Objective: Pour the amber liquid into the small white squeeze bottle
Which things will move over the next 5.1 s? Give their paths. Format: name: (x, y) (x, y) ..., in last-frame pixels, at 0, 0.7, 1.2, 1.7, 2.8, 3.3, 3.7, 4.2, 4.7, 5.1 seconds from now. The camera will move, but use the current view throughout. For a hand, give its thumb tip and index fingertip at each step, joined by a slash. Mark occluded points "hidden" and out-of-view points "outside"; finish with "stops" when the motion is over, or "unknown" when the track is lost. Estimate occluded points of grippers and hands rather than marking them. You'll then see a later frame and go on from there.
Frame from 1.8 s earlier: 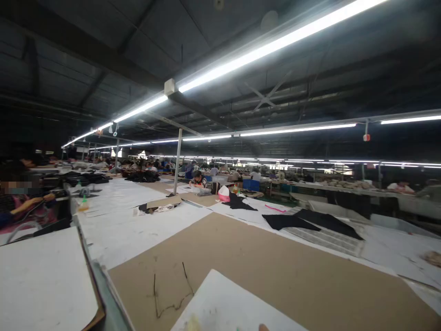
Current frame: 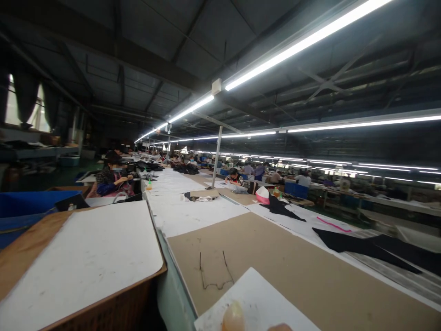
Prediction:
white bottle cap: hidden outside outside (292, 319) outside outside outside stops

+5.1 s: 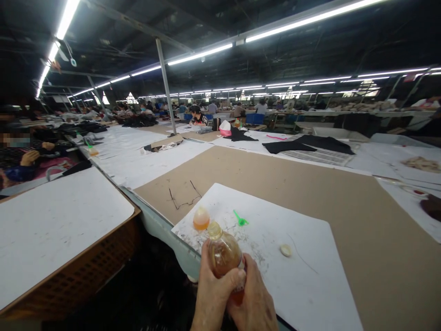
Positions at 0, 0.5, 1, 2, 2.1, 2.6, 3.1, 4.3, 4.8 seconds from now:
clear plastic bottle of amber liquid: (225, 259) (221, 261) (219, 271) (194, 277) (194, 277) (191, 271) (193, 268) (244, 236) (245, 235)
left hand: (240, 272)/(218, 242) (235, 270)/(218, 248) (222, 293)/(211, 246) (206, 287)/(193, 252) (207, 288)/(191, 252) (209, 276)/(187, 251) (209, 276)/(187, 252) (256, 243)/(234, 223) (253, 243)/(234, 223)
right hand: (231, 284)/(244, 257) (227, 290)/(238, 258) (221, 309)/(228, 258) (203, 267)/(198, 259) (199, 266)/(193, 258) (200, 261)/(193, 262) (198, 258)/(193, 255) (253, 225)/(251, 227) (255, 224)/(251, 225)

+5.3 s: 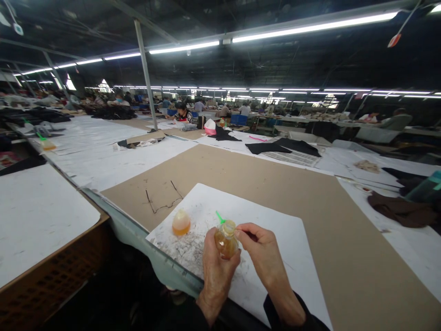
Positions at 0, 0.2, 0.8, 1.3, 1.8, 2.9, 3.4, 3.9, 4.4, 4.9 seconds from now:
clear plastic bottle of amber liquid: (227, 242) (226, 241) (229, 243) (226, 243) (228, 244) (221, 249) stops
left hand: (234, 249)/(216, 229) (234, 249)/(217, 230) (237, 250)/(221, 230) (235, 251)/(217, 232) (237, 251)/(218, 232) (227, 264)/(222, 230) (223, 263)/(216, 225) (231, 258)/(217, 226) stops
right hand: (236, 231)/(233, 232) (236, 232)/(234, 234) (240, 235)/(243, 236) (238, 238)/(239, 236) (244, 240)/(250, 241) (238, 239)/(233, 235) (234, 234)/(228, 233) (234, 233)/(229, 227) (231, 234)/(229, 231) (231, 233)/(231, 232)

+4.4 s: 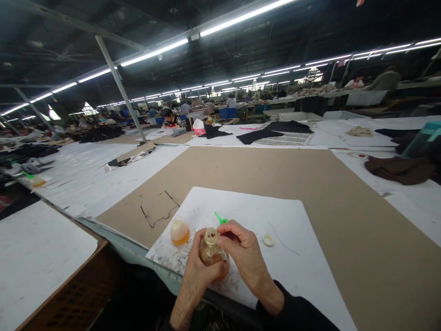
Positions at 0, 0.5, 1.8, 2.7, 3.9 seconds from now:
clear plastic bottle of amber liquid: (214, 255) (214, 254) (215, 256) (213, 257) (207, 262)
left hand: (221, 263)/(211, 233) (222, 264)/(211, 234) (216, 272)/(217, 236) (213, 272)/(213, 236) (212, 276)/(210, 238)

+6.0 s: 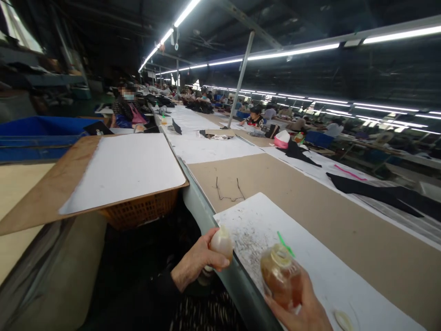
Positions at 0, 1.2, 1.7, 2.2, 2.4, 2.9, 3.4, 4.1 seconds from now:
clear plastic bottle of amber liquid: hidden (217, 232) (236, 243) (269, 249) (275, 258) stops
small white squeeze bottle: (220, 246) (174, 255) (184, 259) (205, 266) (208, 266) (213, 266) (221, 275) (223, 274)
left hand: (227, 265)/(229, 236) (179, 274)/(177, 242) (188, 276)/(188, 246) (212, 279)/(208, 250) (217, 279)/(210, 251) (222, 282)/(214, 251) (231, 294)/(222, 257) (234, 293)/(223, 257)

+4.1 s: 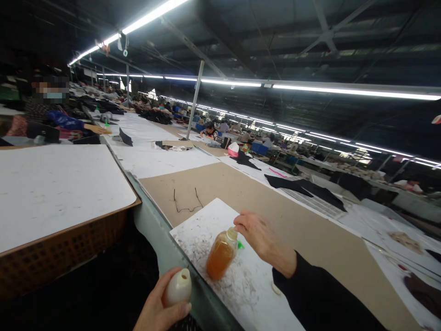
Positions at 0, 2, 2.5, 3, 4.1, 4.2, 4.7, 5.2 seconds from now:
clear plastic bottle of amber liquid: (221, 255) (221, 255) (221, 255) (221, 255) (219, 258) (219, 258) (207, 267) (188, 256)
small white squeeze bottle: (178, 289) hidden hidden (177, 292) (170, 294) (164, 296) (152, 299) (135, 302)
right hand: (237, 226)/(243, 237) (237, 228)/(236, 229) (237, 232)/(242, 232) (246, 257)/(241, 247) unknown

